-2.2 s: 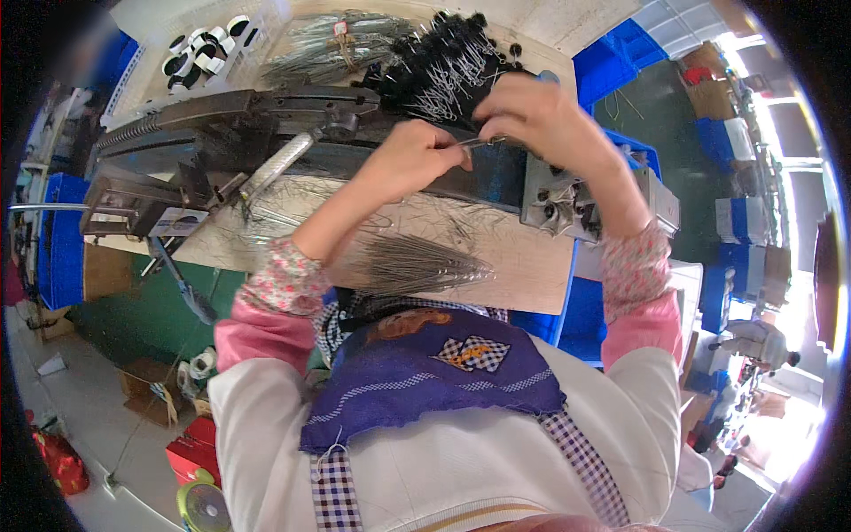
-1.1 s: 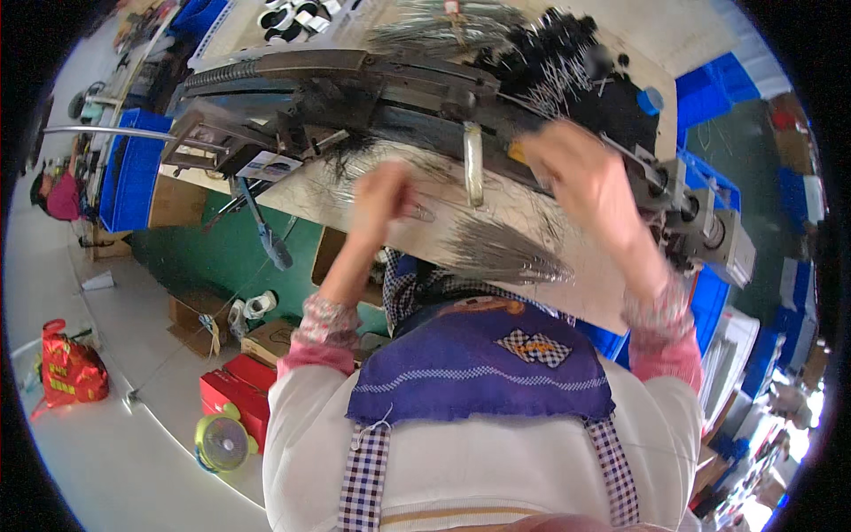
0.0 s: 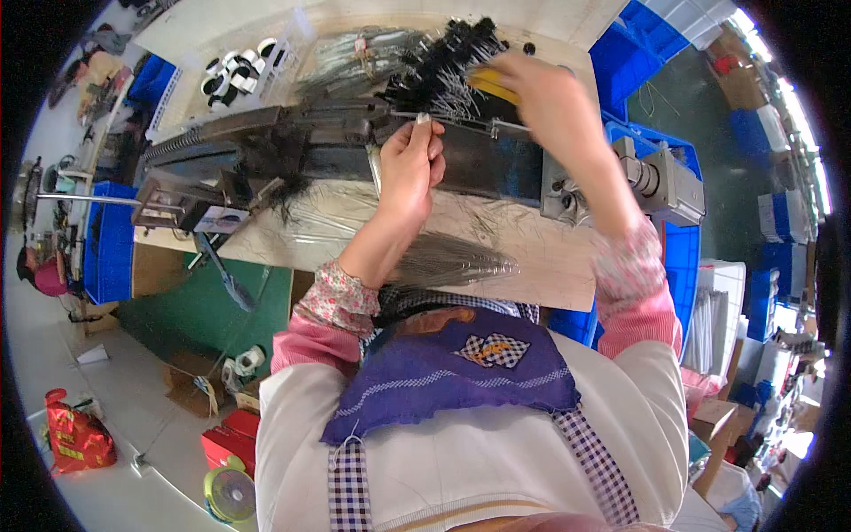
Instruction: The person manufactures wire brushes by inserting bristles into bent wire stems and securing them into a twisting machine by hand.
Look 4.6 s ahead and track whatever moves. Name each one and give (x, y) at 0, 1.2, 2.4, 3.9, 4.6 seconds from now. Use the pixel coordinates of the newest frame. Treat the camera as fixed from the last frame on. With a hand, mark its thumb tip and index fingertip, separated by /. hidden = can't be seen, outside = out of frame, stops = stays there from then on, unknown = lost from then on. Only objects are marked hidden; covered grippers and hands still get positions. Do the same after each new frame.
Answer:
yellow bristle holder: (493, 84) (422, 121) (420, 119) (435, 144) (438, 163)
small flat metal plate: hidden (429, 110) (426, 110) hidden (605, 164)
blue-handled lever: (237, 291) (237, 291) (237, 291) (237, 291) (208, 303)
left hand: (426, 118)/(438, 134) (360, 123)/(431, 113) (364, 118)/(425, 111) (434, 144)/(448, 142) (220, 293)/(185, 295)
right hand: (514, 83)/(499, 69) (454, 106)/(445, 97) (450, 108)/(444, 102) (440, 220)/(440, 212) (565, 155)/(563, 148)

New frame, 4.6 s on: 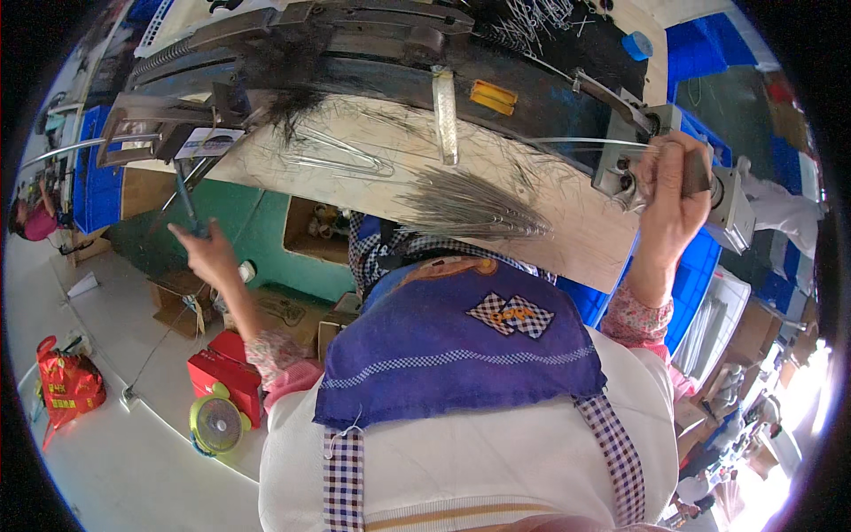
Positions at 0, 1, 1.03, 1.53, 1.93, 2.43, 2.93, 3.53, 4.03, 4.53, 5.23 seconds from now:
yellow bristle holder: (493, 97) (493, 97) (493, 97) (493, 97) (493, 97) (493, 97) (493, 97) (537, 145) (639, 152) (498, 41) (475, 38)
small flat metal plate: (695, 173) (541, 98) (544, 98) (534, 76) (525, 58) (459, 45) (478, 43) (603, 98) (688, 166) (535, 38) (489, 51)
silver-handled clamp lever: (445, 117) (404, 62) (374, 52) (320, 73) (320, 73) (342, 58) (431, 101) (453, 115) stops
blue-handled lever: (198, 231) (223, 229) stops
bent wire brush stem: (592, 142) (319, 27) (287, 11) (585, 88) (489, 47) (614, 97) (455, 29) (521, 55) (512, 51) (481, 41) (493, 45)
left hand: (212, 219)/(172, 224) (367, 70)/(389, 73) (319, 62)/(332, 53) (563, 101)/(554, 111) (437, 58)/(464, 39) (325, 21)/(373, 40) (461, 125)/(450, 121) (270, 122)/(290, 120) (529, 54)/(536, 78) (498, 49)/(515, 69) (425, 25)/(510, 33)
right hand: (656, 143)/(654, 134) (571, 100)/(554, 73) (573, 102)/(556, 75) (585, 61)/(590, 43) (514, 57)/(513, 43) (482, 38)/(478, 26) (488, 41)/(481, 27) (546, 140)/(563, 133) (660, 152)/(661, 135) (523, 46)/(510, 29) (521, 73)/(502, 49)

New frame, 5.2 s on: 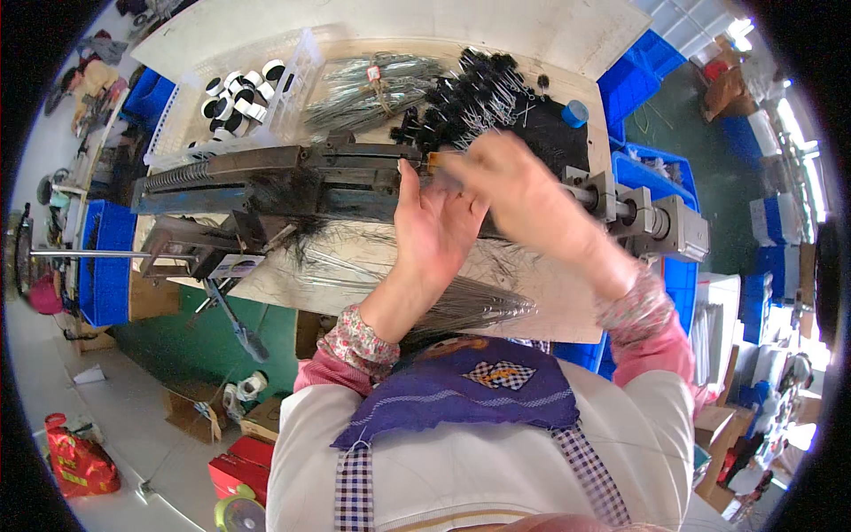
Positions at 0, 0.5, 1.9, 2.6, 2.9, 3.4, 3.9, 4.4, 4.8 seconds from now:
yellow bristle holder: (437, 161) (451, 167) (466, 175) (491, 189) stops
small flat metal plate: (449, 176) (452, 155) (492, 263) (449, 248) (482, 254) (586, 238) (650, 244) (529, 306) (544, 335)
blue-handled lever: (250, 343) (250, 343) (250, 343) (250, 343) (250, 343) (250, 343) (196, 339) (247, 347) (247, 347)
large bunch of bent wires: (481, 306) (481, 306) (481, 306) (481, 306) (481, 306) (481, 306) (481, 306) (481, 306) (504, 309)
small bunch of bent wires: (342, 271) (342, 271) (342, 271) (380, 237) (456, 245) hidden hidden hidden hidden
bent wire brush stem: (453, 164) (461, 169) (480, 169) stops
bent wire brush stem: hidden hidden hidden hidden hidden (535, 213) (558, 234) (518, 336) (503, 338)
left hand: (398, 160)/(464, 151) (399, 168)/(459, 158) (438, 171)/(455, 170) (384, 263)/(389, 244) (425, 266)/(432, 251) (405, 295)/(406, 283) (204, 333)/(168, 330) (491, 335)/(483, 310) (471, 327)/(474, 319)
right hand: (476, 188)/(459, 172) (470, 154)/(460, 142) (502, 269)/(495, 248) (461, 246)/(460, 238) (498, 264)/(500, 251) (567, 239)/(573, 218) (613, 239)/(615, 230) (531, 301)/(527, 282) (539, 338)/(542, 310)

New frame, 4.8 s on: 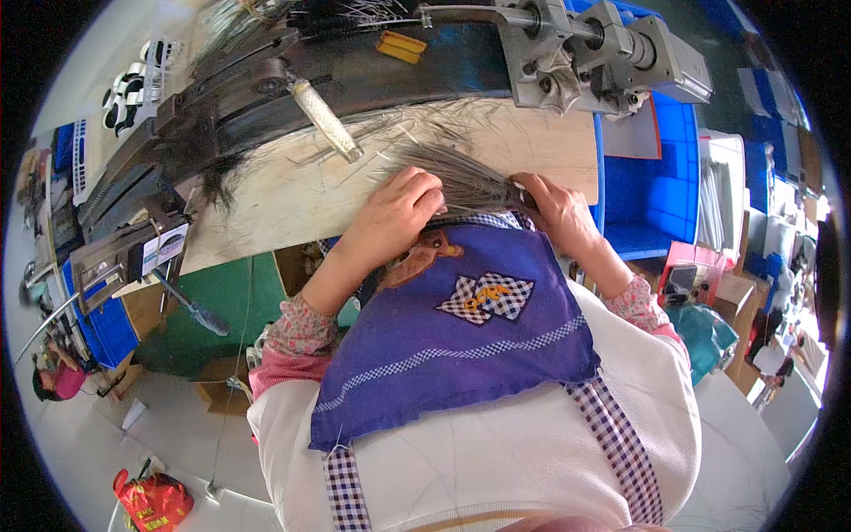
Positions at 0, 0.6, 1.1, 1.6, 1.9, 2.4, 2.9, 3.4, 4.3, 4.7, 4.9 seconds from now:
yellow bristle holder: (400, 47) (400, 47) (400, 47) (400, 47) hidden hidden hidden (416, 44) (498, 149) (360, 34) (357, 25)
small flat metal plate: (528, 203) (527, 77) (373, 25) (355, 25) (345, 26) (325, 27) (307, 42) hidden hidden (371, 10) outside
silver-handled clamp lever: (326, 120) (326, 120) (326, 120) (326, 120) (326, 120) (326, 120) (294, 121) stops
large bunch of bent wires: (468, 182) (400, 154) stops
bent wire brush stem: (379, 23) (379, 23) (348, 28) hidden hidden hidden hidden hidden hidden hidden hidden
bent wire brush stem: (464, 219) (439, 229) (341, 80) (383, 52) (411, 36) (292, 42) (485, 17) (369, 26) (370, 32) (332, 43) (325, 38)
left hand: (433, 212)/(433, 203) (412, 258)/(419, 258) (355, 116)/(374, 137) (233, 213)/(257, 207) (402, 49)/(399, 53) (275, 95)/(269, 80) (336, 103)/(331, 97) (191, 206)/(211, 195) (349, 28)/(374, 49) (348, 36)/(374, 49) (340, 36)/(367, 51)
right hand: (523, 207)/(517, 175) (478, 77)/(476, 57) (397, 27)/(386, 16) outside (420, 5)/outside (310, 36)/(306, 19) (311, 45)/(306, 28) (423, 37)/(422, 11) (496, 138)/(498, 131) (370, 25)/(356, 27) (357, 11)/(340, 12)

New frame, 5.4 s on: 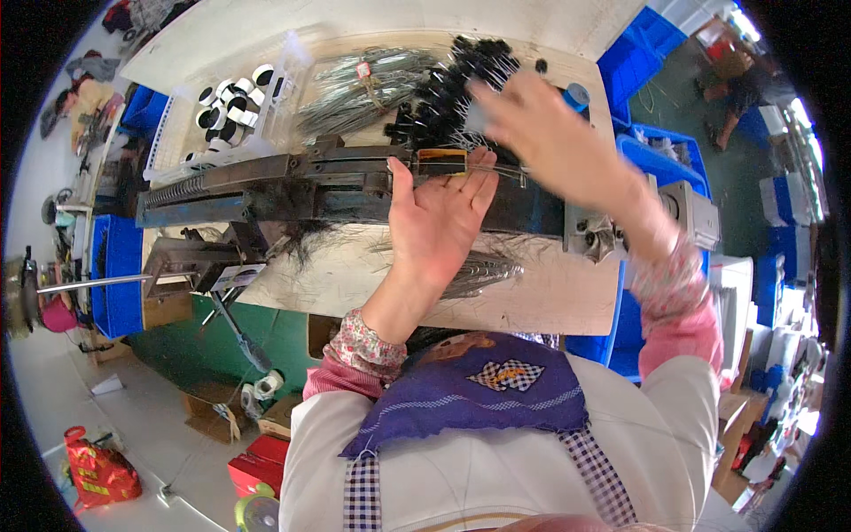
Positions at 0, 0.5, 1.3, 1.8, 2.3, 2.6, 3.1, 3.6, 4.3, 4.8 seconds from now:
yellow bristle holder: (441, 160) (438, 162) (438, 161) (427, 158) (455, 171) (484, 197) (478, 206) stops
small flat metal plate: (476, 118) (438, 147) (444, 146) hidden hidden hidden (576, 223) (564, 185) (489, 176) (503, 171)
silver-handled clamp lever: (414, 233) (414, 233) (414, 233) (414, 233) (414, 233) (414, 233) (414, 233) (414, 233) (327, 220) (407, 234)
blue-handled lever: (254, 355) (254, 355) (254, 355) (254, 355) (254, 355) (254, 355) (222, 345) (260, 347) stops
bent wire brush stem: (472, 166) (454, 159) (445, 159) (424, 156) (467, 162) (467, 162) (467, 162) (475, 161) (465, 146) hidden
bent wire brush stem: hidden hidden hidden hidden hidden hidden (524, 227) (385, 226) (267, 247) (489, 172)
left hand: (388, 158)/(468, 145) (380, 166)/(449, 150) (368, 163)/(442, 146) (365, 165)/(438, 156) (425, 164)/(446, 162) (471, 229)/(482, 202) (235, 341)/(197, 343) (403, 269)/(412, 256) (283, 256)/(294, 234) (479, 185)/(474, 185)
right hand: (500, 133)/(476, 99) (460, 149)/(449, 140) (464, 143)/(456, 133) (464, 173)/(459, 149) (503, 243)/(498, 225) (485, 275)/(480, 267) (547, 218)/(548, 205) (528, 179)/(514, 164) (506, 165)/(499, 153) (502, 176)/(497, 162)

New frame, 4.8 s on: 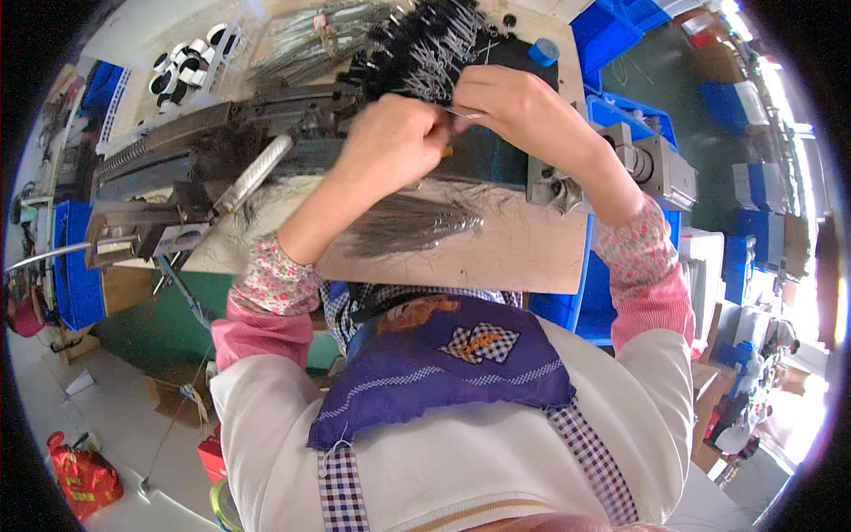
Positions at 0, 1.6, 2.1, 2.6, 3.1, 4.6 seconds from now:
yellow bristle holder: (447, 150) (427, 149) (479, 209) (529, 178) (427, 100) (383, 93)
small flat metal plate: (467, 113) hidden (497, 196) (470, 130) (439, 66) (376, 111)
bent wire brush stem: (452, 116) (426, 105) (426, 105) (425, 104) (387, 96) hidden
left hand: (440, 130)/(435, 132) (264, 199)/(282, 203) (247, 194)/(268, 197) (432, 103)/(445, 127) (408, 100)/(425, 121) (326, 106)/(393, 96)
right hand: (465, 118)/(461, 103) (445, 172)/(426, 156) (485, 198)/(493, 182) (537, 163)/(532, 150) (433, 88)/(418, 79) (407, 110)/(394, 97)

